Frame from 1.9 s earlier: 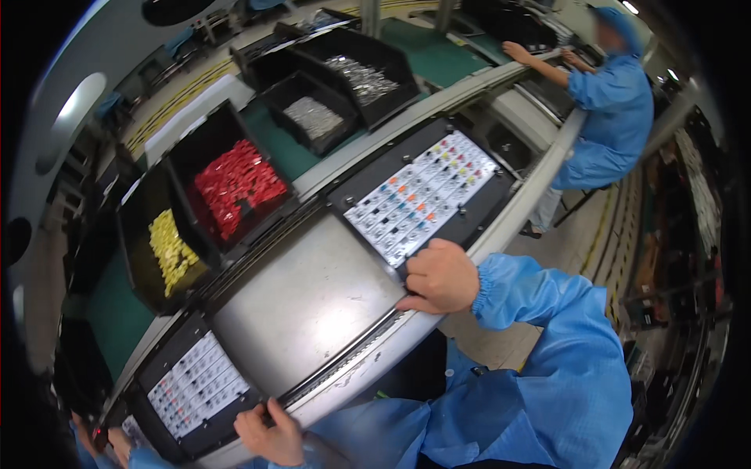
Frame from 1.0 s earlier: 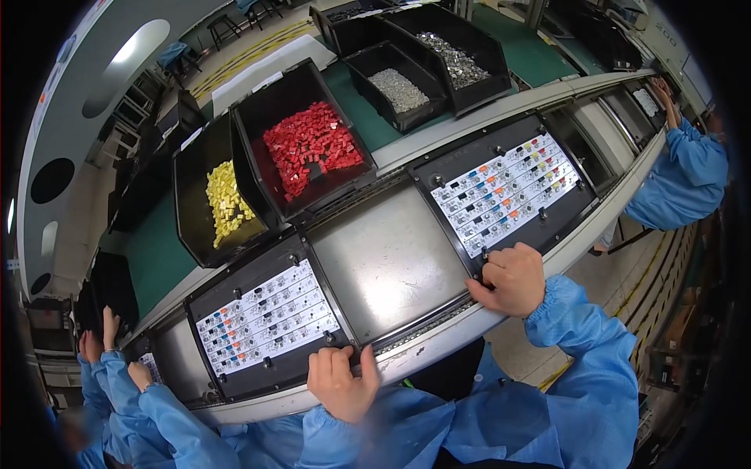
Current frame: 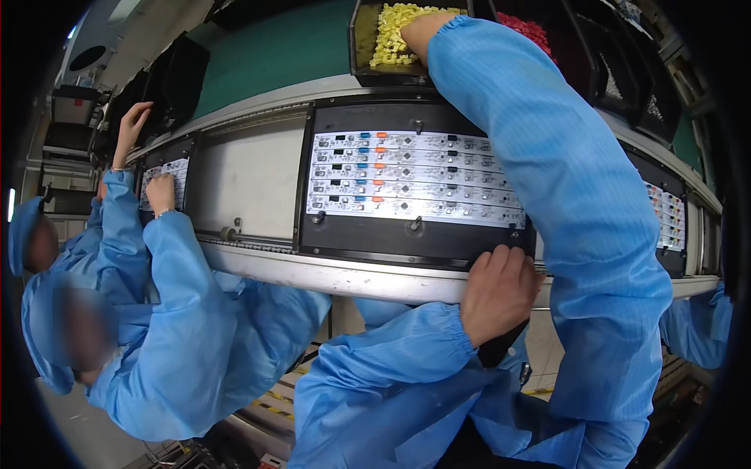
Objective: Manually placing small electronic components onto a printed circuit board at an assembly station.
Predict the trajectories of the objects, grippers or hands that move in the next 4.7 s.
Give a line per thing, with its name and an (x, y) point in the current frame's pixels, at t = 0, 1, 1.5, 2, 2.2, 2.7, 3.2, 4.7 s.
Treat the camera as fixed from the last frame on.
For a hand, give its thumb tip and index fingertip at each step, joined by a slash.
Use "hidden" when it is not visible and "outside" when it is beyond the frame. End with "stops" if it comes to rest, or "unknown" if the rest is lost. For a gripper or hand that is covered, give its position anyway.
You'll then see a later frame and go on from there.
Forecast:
small yellow connector: hidden hidden hidden (470, 78) (476, 108) (447, 118) hidden hidden
left hand: (533, 279)/(525, 274) (399, 63)/(389, 52) (394, 48)/(389, 46) (454, 67)/(467, 66) (461, 102)/(476, 93) (450, 123)/(455, 118) (457, 129)/(458, 124) (462, 140)/(468, 135)
right hand: (419, 39)/(414, 33) (493, 11)/(493, 8) (495, 58)/(490, 53) (506, 41)/(501, 33) (513, 76)/(508, 63) (493, 143)/(483, 133) (484, 148)/(474, 139) (502, 59)/(496, 49)

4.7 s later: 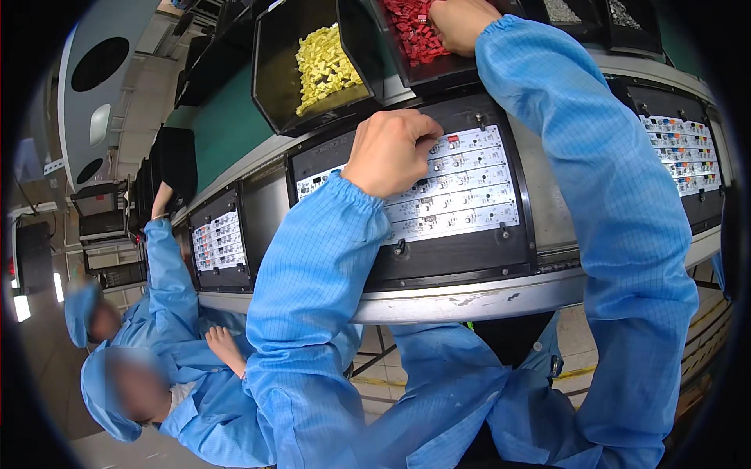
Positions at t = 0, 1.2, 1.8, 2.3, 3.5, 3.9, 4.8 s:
left hand: (429, 141)/(435, 132) (345, 82)/(346, 73) (319, 92)/(317, 85) (333, 78)/(335, 76) (298, 63)/(298, 55) (314, 114)/(310, 103) (333, 144)/(327, 126)
right hand: (441, 32)/(432, 23) (441, 42)/(437, 30) (394, 64)/(397, 43) (403, 49)/(387, 41) (438, 107)/(426, 97) (473, 118)/(461, 109) (470, 145)/(456, 141)

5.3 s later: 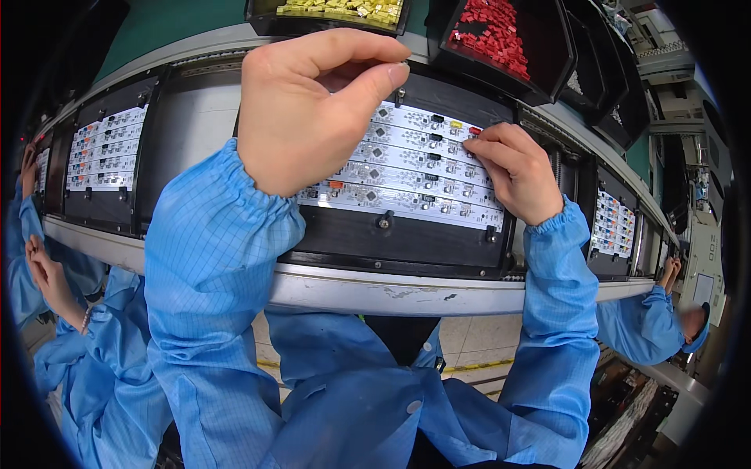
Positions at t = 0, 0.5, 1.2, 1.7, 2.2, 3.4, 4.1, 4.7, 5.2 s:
small red connector: (467, 145) hidden hidden hidden (485, 152) stops
left hand: (397, 75)/(401, 52) (345, 81)/(350, 65) (327, 73)/(334, 60) (391, 96)/(411, 85) (455, 140)/(463, 139) (456, 140)/(462, 137) (454, 144)/(472, 134) (475, 109)/(486, 108) (353, 70)/(373, 53)
right hand: (482, 154)/(471, 145) (468, 158)/(460, 147) (461, 148)/(458, 145) (505, 147)/(500, 135) (515, 142)/(513, 132) (516, 141)/(514, 130) (520, 138)/(519, 128) (525, 147)/(519, 136) (476, 154)/(475, 146)

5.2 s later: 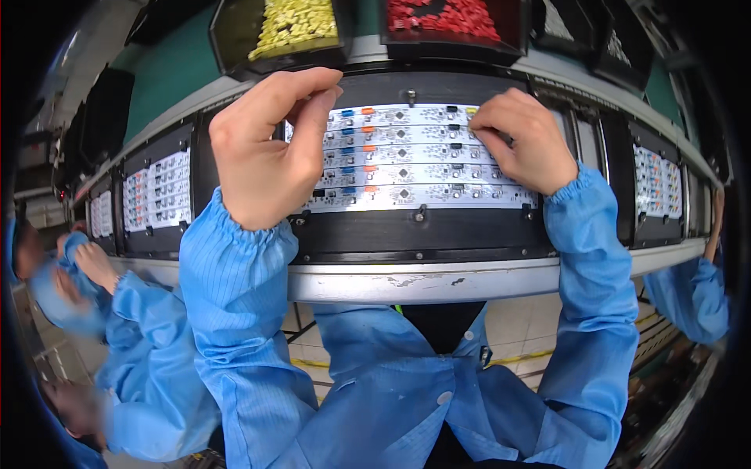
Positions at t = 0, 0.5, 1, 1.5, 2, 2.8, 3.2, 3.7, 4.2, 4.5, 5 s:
left hand: (326, 93)/(335, 74) (305, 102)/(309, 80) (303, 103)/(306, 80) (304, 103)/(312, 81) (306, 100)/(312, 82) (237, 79)/(233, 62) (322, 10)/(320, 4) (313, 28)/(317, 10) (305, 4)/outside (361, 29)/(360, 14) (456, 173)/(464, 152)
right hand: (485, 134)/(481, 127) (515, 118)/(495, 105) (505, 118)/(493, 107) (501, 128)/(480, 102) (504, 130)/(483, 99) (532, 124)/(545, 154) (488, 17)/(484, 13) (431, 8)/(424, 6) (429, 7)/outside (518, 131)/(511, 117) (510, 143)/(500, 130)

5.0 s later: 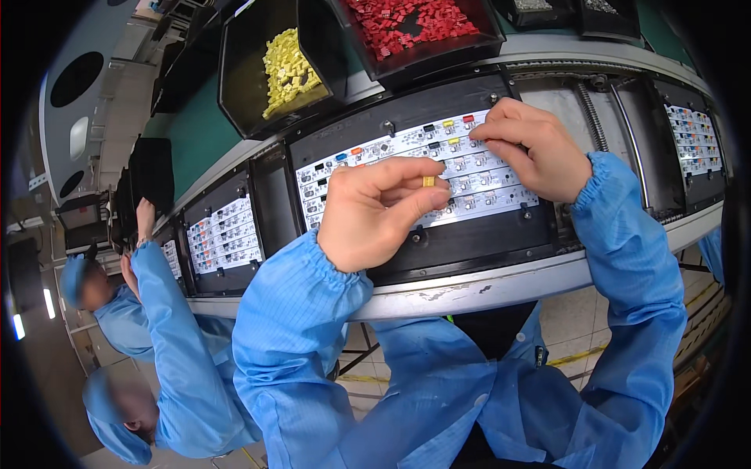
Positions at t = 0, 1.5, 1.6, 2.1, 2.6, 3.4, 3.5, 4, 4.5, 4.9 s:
small yellow connector: (428, 182) hidden hidden hidden hidden hidden hidden hidden (469, 150) (469, 150)
small red connector: (474, 140) (486, 152) stops
left hand: (434, 191)/(440, 169) (429, 159)/(446, 147) (429, 160)/(444, 149) (432, 159)/(445, 148) (449, 149)/(464, 142) (455, 153)/(464, 145) (453, 158)/(464, 146) (458, 152)/(466, 148) (269, 82)/(273, 73) (309, 74)/(306, 68)
right hand: (494, 144)/(481, 134) (501, 152)/(488, 144) (501, 151)/(488, 142) (501, 150)/(486, 140) (505, 128)/(495, 118) (493, 118)/(485, 106) (493, 118)/(485, 106) (496, 115)/(486, 101) (548, 152)/(558, 129) (532, 135)/(534, 124)

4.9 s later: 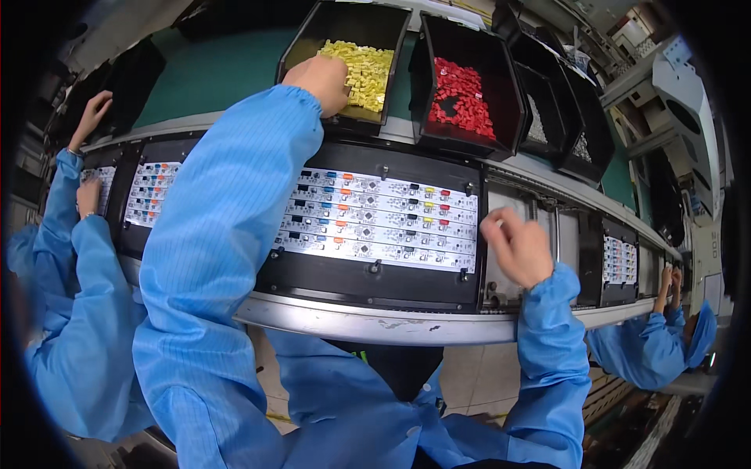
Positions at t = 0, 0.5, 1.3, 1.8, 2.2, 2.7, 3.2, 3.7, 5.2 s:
small yellow connector: hidden hidden hidden (454, 168) (437, 161) hidden hidden hidden hidden
small red connector: hidden hidden hidden hidden hidden (471, 219) (458, 227) (456, 228) (452, 231)
left hand: (341, 88)/(338, 80) (349, 88)/(346, 82) (355, 83)/(362, 78) (451, 183)/(462, 158) (438, 165)/(442, 156) (443, 184)/(449, 180) (438, 190)/(447, 184) (428, 196)/(437, 189) (434, 226)/(441, 224)
right hand: (491, 221)/(493, 214) (474, 116)/(471, 101) (416, 83)/(411, 82) (442, 92)/(441, 83) (454, 83)/(452, 78) (478, 228)/(474, 218) (467, 233)/(468, 224) (465, 235)/(464, 226) (481, 212)/(481, 202)

